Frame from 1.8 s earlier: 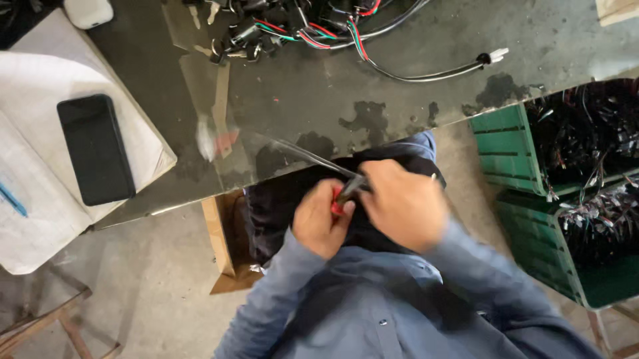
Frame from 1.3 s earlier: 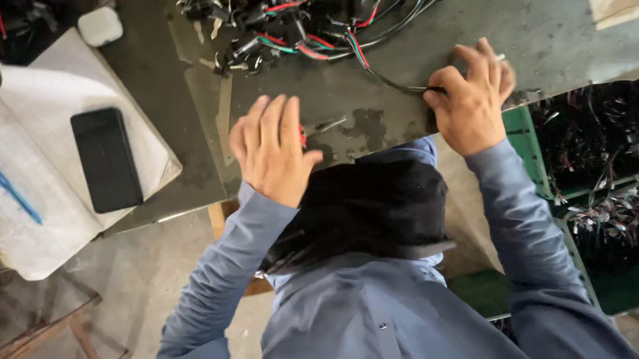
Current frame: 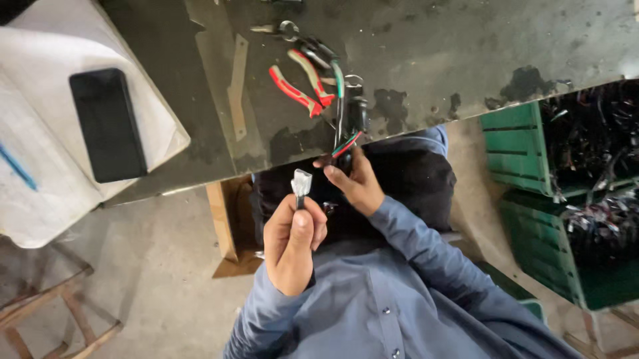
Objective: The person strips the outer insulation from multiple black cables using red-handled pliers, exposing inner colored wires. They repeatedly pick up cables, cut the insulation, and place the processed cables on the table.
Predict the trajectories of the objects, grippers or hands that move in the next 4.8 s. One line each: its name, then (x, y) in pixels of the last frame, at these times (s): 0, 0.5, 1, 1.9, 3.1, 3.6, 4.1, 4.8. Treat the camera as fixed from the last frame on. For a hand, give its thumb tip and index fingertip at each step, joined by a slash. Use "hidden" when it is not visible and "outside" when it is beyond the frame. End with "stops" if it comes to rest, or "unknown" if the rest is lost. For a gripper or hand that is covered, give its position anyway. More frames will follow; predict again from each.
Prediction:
red-handled pliers: (316, 100) (316, 100) (316, 100) (316, 100) (314, 105) (336, 182) (339, 196) (268, 77)
black cable with ignition switch: (300, 209) (277, 221) (293, 205) (275, 158) (383, 82) (388, 89) (355, 111) (344, 116)
tangled bunch of black cables with switches and keys: (340, 115) (407, 46) (417, 43) (437, 36) stops
left hand: (298, 220)/(316, 227) (280, 225)/(300, 227) (307, 203)/(328, 207) (281, 176)/(306, 183) (314, 127)/(298, 94) (324, 193)/(325, 176) (327, 193)/(317, 189) (323, 134)/(292, 96)
right hand: (328, 178)/(340, 149) (446, 95)/(470, 63) unknown

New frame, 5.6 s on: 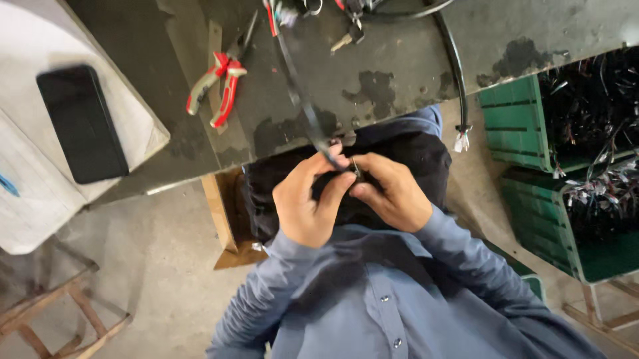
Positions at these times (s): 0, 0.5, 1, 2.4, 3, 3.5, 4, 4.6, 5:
red-handled pliers: (226, 72) (226, 72) (226, 72) (339, 182) (350, 186) (280, 116) (261, 82) stops
black cable with ignition switch: (305, 110) (292, 149) (293, 188) (299, 112) (286, 187) hidden hidden hidden hidden
black cable with ignition switch: hidden hidden hidden hidden hidden hidden hidden (286, 170) (272, 169)
left hand: (345, 180)/(332, 156) (365, 182)/(366, 159) (364, 192)/(362, 172) (345, 187)/(333, 177) (357, 185)/(351, 166) (294, 136)/(272, 107) outside/(399, 1) (305, 176)/(269, 147) (285, 177)/(279, 157)
right hand: (356, 189)/(350, 165) (360, 188)/(360, 171) (376, 193)/(364, 197) (369, 165)/(372, 139) (383, 207)/(381, 185) (486, 80)/(530, 48) (549, 32)/(608, 4) (354, 176)/(332, 156) (328, 227)/(328, 205)

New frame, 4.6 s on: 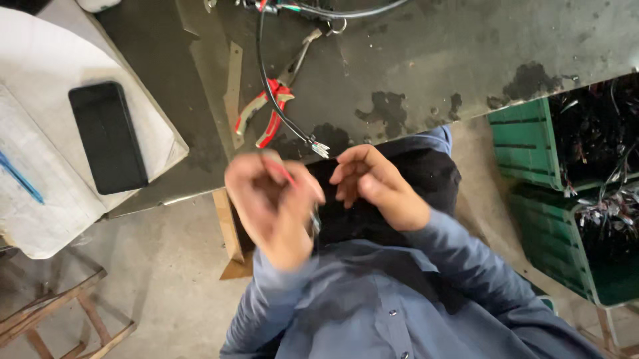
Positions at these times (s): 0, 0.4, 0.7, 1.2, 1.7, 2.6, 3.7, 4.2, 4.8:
red-handled pliers: (275, 97) (275, 97) (275, 97) (275, 97) (275, 97) (275, 97) (275, 97) (341, 218) (336, 197)
black cable with ignition switch: (290, 182) (276, 181) (314, 184) (364, 182) (329, 164) (266, 142) (288, 161) (322, 129) (294, 134)
left hand: (308, 188)/(273, 160) (289, 189)/(283, 170) (307, 215)/(330, 206) (346, 202)/(356, 199) (325, 192)/(339, 197) (325, 201)/(316, 178) (351, 208)/(335, 168) (349, 223)/(341, 207) (343, 202)/(332, 189)
right hand: (356, 186)/(334, 167) (332, 237)/(331, 215) (304, 177)/(311, 131) (376, 167)/(374, 152) (369, 213)/(348, 173) (347, 204)/(339, 180) (367, 205)/(359, 191) (380, 197)/(371, 170) (358, 186)/(353, 163)

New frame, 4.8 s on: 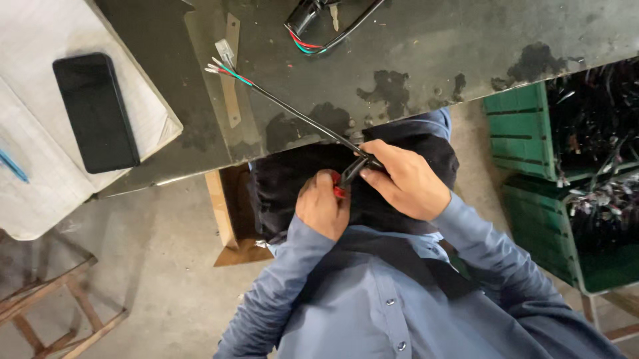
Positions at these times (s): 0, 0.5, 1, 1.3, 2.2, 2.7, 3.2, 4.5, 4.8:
red-handled pliers: (340, 184) (346, 183) (337, 183) (317, 169) (356, 61) stops
black cable with ignition switch: (302, 117) (301, 114) (303, 138) hidden hidden hidden hidden hidden hidden
black cable with ignition switch: hidden hidden hidden hidden (354, 147) (370, 159) (260, 129) (269, 143) (280, 146)
left hand: (347, 190)/(337, 177) (360, 190)/(347, 178) (352, 192)/(341, 176) (319, 170)/(317, 158) (349, 148)/(343, 149) (347, 182)/(351, 187) (319, 170)/(308, 150) (351, 194)/(360, 174) (373, 206)/(375, 193)
right hand: (365, 174)/(361, 150) (359, 173)/(365, 149) (360, 188)/(367, 168) (480, 95)/(490, 90) (465, 94)/(413, 79) (412, 147)/(377, 138) (344, 199)/(341, 178) (360, 194)/(362, 177) (375, 203)/(364, 193)

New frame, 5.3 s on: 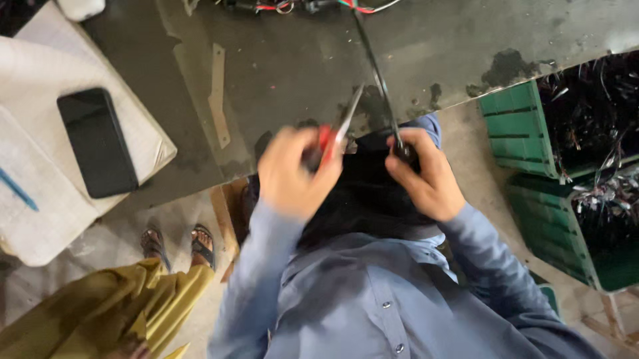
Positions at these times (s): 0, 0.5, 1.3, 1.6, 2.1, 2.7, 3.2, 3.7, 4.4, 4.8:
red-handled pliers: (326, 145) (345, 183) (342, 181) (338, 193) (303, 162) (308, 120) (315, 67) stops
black cable with ignition switch: (378, 78) (289, 142) (293, 115) (270, 191) hidden hidden hidden hidden hidden hidden
black cable with ignition switch: hidden hidden hidden hidden hidden (348, 59) (377, 172) (359, 159) (256, 155) (291, 126)
left hand: (342, 162)/(332, 145) (356, 194)/(349, 177) (351, 192)/(338, 181) (348, 189)/(337, 178) (307, 161)/(299, 153) (348, 87)/(333, 33) (348, 198)/(358, 194) (337, 187)/(343, 166) (268, 180)/(292, 166) (333, 188)/(321, 174)
right hand: (386, 165)/(390, 143) (363, 191)/(350, 154) (354, 177)/(359, 154) (378, 229)/(371, 209) (517, 68)/(564, 28) (380, 154)/(375, 126) (370, 145)/(372, 134) (424, 118)/(403, 126) (338, 199)/(337, 174) (334, 198)/(333, 171)

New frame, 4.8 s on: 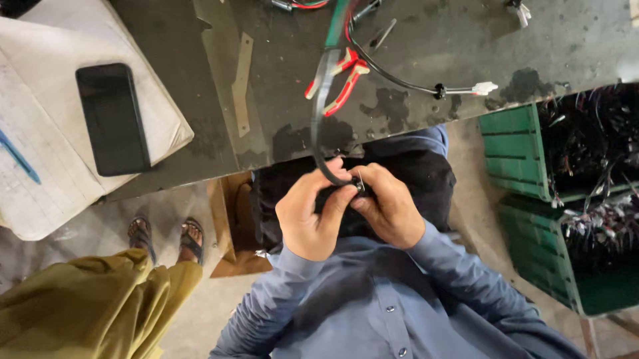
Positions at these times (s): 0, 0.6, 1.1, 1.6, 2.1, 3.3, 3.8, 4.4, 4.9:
red-handled pliers: (350, 67) (350, 67) (350, 67) (350, 67) (333, 123) (336, 204) (340, 201) (301, 143) (301, 81)
black cable with ignition switch: (316, 125) (295, 102) (277, 174) (292, 191) (367, 78) (301, 132) (288, 209) hidden hidden
black cable with ignition switch: (393, 80) (393, 80) (393, 80) (393, 80) (393, 80) (393, 80) (393, 80) (393, 80) (442, 159)
left hand: (353, 190)/(344, 175) (340, 198)/(331, 178) (367, 220)/(367, 197) (353, 213)/(358, 201) (342, 137)/(332, 114) (351, 206)/(339, 192) (357, 194)/(346, 183) (318, 152)/(298, 135) (410, 184)/(412, 157)
right hand: (350, 201)/(352, 174) (352, 207)/(343, 184) (357, 216)/(354, 194) (362, 220)/(357, 219) (388, 152)/(392, 129) (359, 184)/(360, 158) (383, 237)/(369, 214) (474, 96)/(535, 48) (478, 166)/(493, 142)

